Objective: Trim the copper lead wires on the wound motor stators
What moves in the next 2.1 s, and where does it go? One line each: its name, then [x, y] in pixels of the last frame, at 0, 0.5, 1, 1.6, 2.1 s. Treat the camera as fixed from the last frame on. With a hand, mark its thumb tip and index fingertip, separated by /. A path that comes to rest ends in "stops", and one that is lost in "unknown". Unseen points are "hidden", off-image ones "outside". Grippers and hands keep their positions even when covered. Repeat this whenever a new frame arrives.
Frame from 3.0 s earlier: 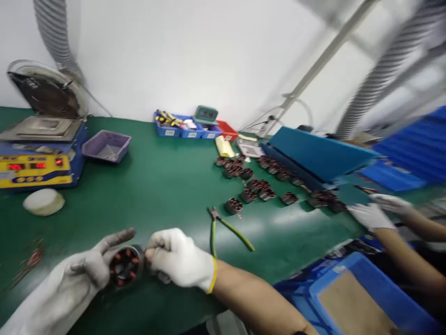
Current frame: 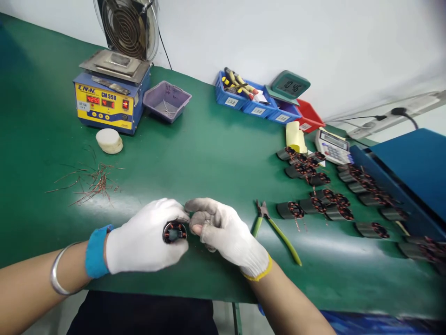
right hand: [193, 230]/[187, 210] [202, 235]/[197, 237] [185, 213]/[182, 220] [197, 213]/[202, 221] [202, 240]/[201, 221]

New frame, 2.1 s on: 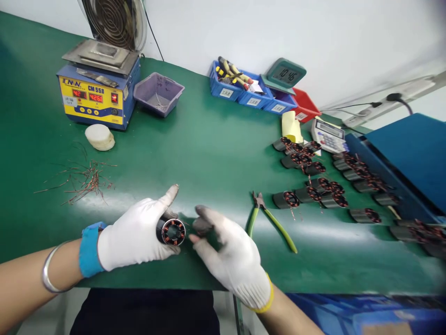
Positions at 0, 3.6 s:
left hand: [176, 246]/[177, 184] [210, 210]/[199, 207]
right hand: [198, 233]/[196, 215] [179, 231]/[182, 235]

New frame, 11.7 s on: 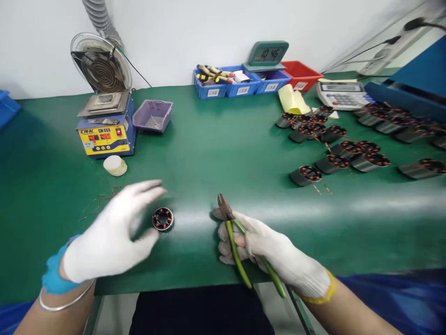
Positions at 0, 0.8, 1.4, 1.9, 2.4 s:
copper-wound motor stator: [162, 220] [163, 220] [170, 219] stops
green-handled wire cutters: [240, 237] [242, 204] [238, 217] [241, 229] [214, 247]
left hand: [152, 219]/[161, 190] [166, 222]/[163, 217] [172, 216]/[172, 222] [176, 212]/[175, 219] [177, 212]/[178, 218]
right hand: [234, 241]/[217, 217] [192, 214]/[184, 222] [261, 237]/[253, 217] [237, 246]/[216, 216] [207, 260]/[200, 246]

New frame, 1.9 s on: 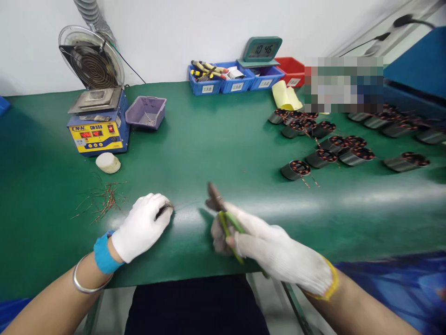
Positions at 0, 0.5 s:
green-handled wire cutters: [229, 221] [202, 239]
right hand: [226, 239]/[207, 211] [197, 253]/[191, 240]

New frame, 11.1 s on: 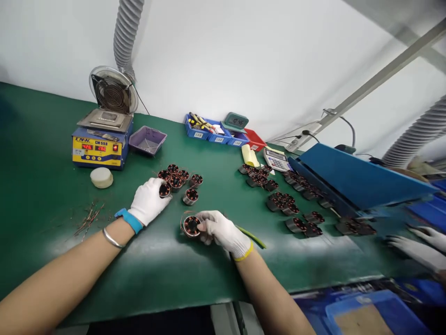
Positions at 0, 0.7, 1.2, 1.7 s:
copper-wound motor stator: [192, 226] [187, 246] [185, 246] [182, 244]
left hand: [170, 193]/[164, 184] [190, 257]/[185, 204] [189, 250]/[182, 247] [187, 254]/[176, 240]
right hand: [194, 225]/[191, 227] [187, 236]/[184, 238] [221, 267]/[211, 265] [201, 252]/[193, 252]

